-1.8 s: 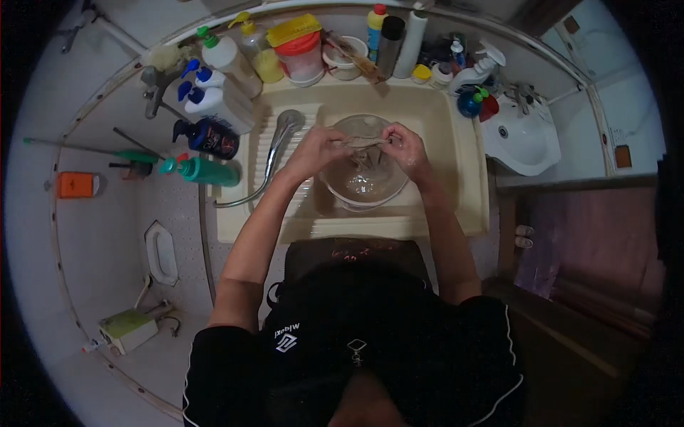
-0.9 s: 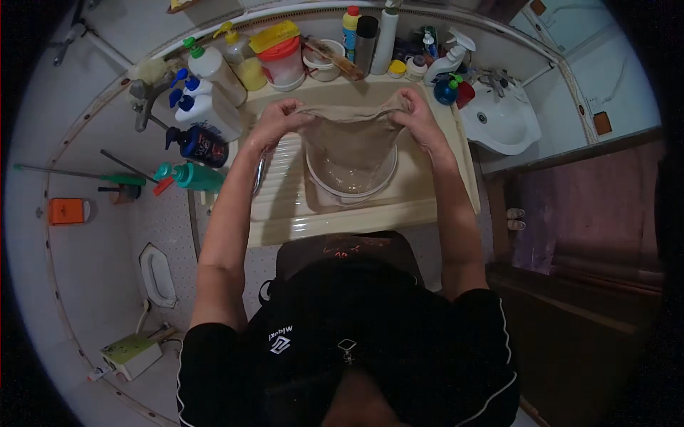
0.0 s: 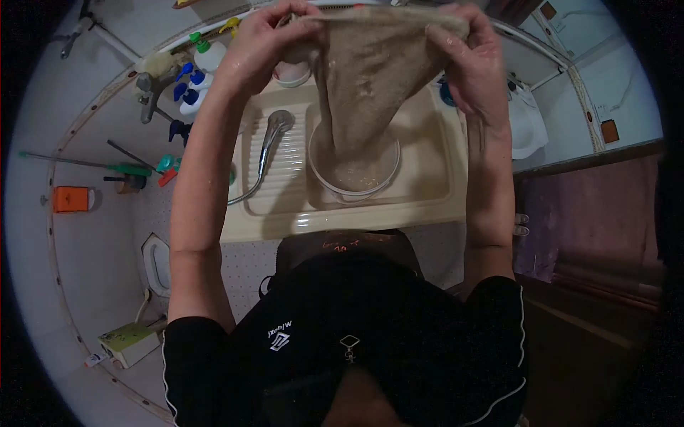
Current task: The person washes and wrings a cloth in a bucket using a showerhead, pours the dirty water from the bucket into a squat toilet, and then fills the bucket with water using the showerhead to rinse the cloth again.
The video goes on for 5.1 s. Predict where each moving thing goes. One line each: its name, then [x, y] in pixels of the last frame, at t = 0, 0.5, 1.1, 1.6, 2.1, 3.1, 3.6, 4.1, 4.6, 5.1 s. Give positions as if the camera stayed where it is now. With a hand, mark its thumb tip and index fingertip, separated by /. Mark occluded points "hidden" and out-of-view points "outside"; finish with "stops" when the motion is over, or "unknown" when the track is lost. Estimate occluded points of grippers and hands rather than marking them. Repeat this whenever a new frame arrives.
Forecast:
beige cloth: [369, 73] [348, 154] [438, 68] [351, 141] [356, 144] [354, 142] [343, 149] [345, 142] [345, 153] [354, 141]
left hand: [318, 36]/[323, 29] [321, 144]/[312, 117] [347, 130]/[346, 117] [346, 148]/[354, 123] [338, 135]/[366, 143] [352, 134]/[346, 126] [368, 172]/[359, 161] [328, 138]/[344, 129] [347, 149]/[351, 155] [357, 156]/[345, 145]
right hand: [419, 46]/[428, 25] [362, 143]/[356, 123] [485, 56]/[485, 35] [357, 153]/[359, 115] [355, 143]/[361, 131] [356, 129]/[346, 130] [345, 142]/[351, 140] [367, 119]/[341, 122] [350, 123]/[342, 126] [363, 117]/[359, 120]

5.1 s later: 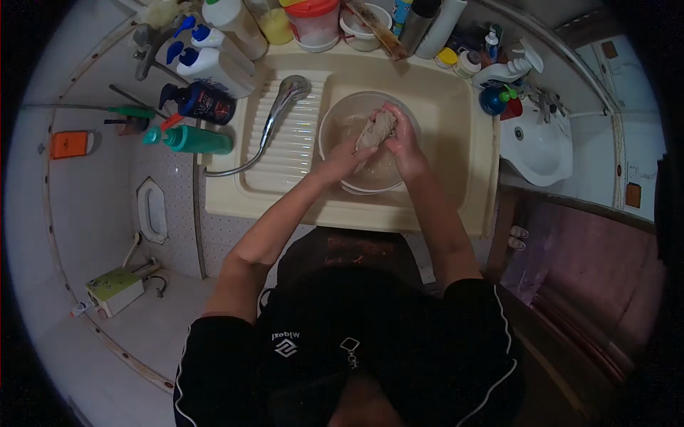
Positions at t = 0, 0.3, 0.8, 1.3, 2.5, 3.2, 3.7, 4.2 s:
beige cloth: [374, 131] [364, 127] [376, 139] [368, 148] hidden [263, 345] [255, 340] [236, 342]
white bucket with red and yellow label: [370, 142] [370, 142] [370, 142] [370, 142] [369, 140] [349, 161] [167, 242] [137, 226]
left hand: [374, 151]/[362, 132] [340, 115]/[358, 118] [377, 131]/[382, 124] [394, 182]/[394, 181] [269, 154]/[268, 151] [238, 339]/[240, 339] [238, 331]/[239, 330] [226, 335]/[228, 333]
right hand: [389, 105]/[384, 108] [389, 99]/[383, 103] [379, 127]/[370, 122] [346, 133]/[356, 141] [361, 148]/[365, 136] [370, 183]/[366, 149] [168, 287]/[147, 262] [137, 225]/[133, 222]

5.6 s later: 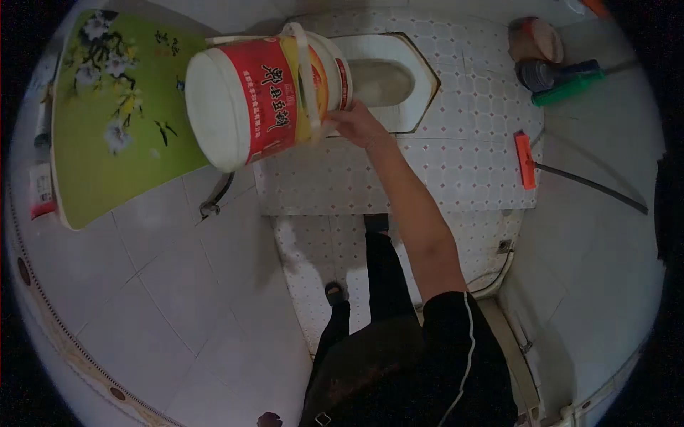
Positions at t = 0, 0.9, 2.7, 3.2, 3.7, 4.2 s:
beige cloth: hidden [281, 370] outside outside [453, 407] [453, 407]
white bucket with red and yellow label: [269, 96] outside outside stops
chrome showerhead: [480, 416] [480, 416] [481, 417] outside outside outside
left hand: [268, 385]/[267, 382] outside [467, 424]/[471, 419] outside outside outside
right hand: [326, 112]/[322, 98] outside outside outside outside outside

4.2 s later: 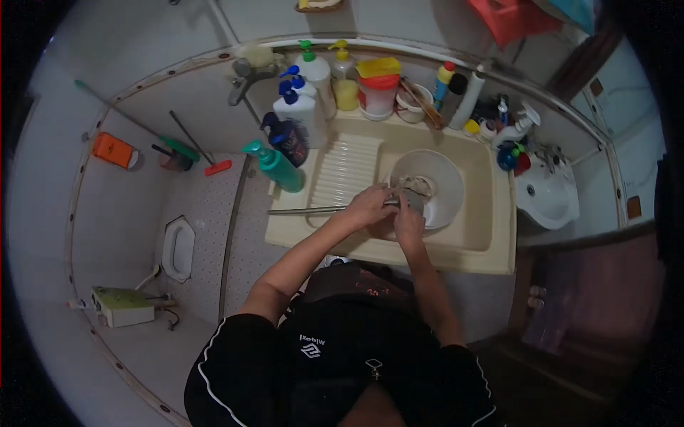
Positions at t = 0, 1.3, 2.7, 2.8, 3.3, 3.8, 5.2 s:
left hand: [395, 208]/[395, 192] [392, 206]/[379, 199] [392, 207]/[384, 211] [390, 206]/[381, 210] [390, 205]/[385, 213] stops
right hand: [395, 211]/[400, 196] [403, 216]/[409, 198] [463, 245]/[464, 242] stops

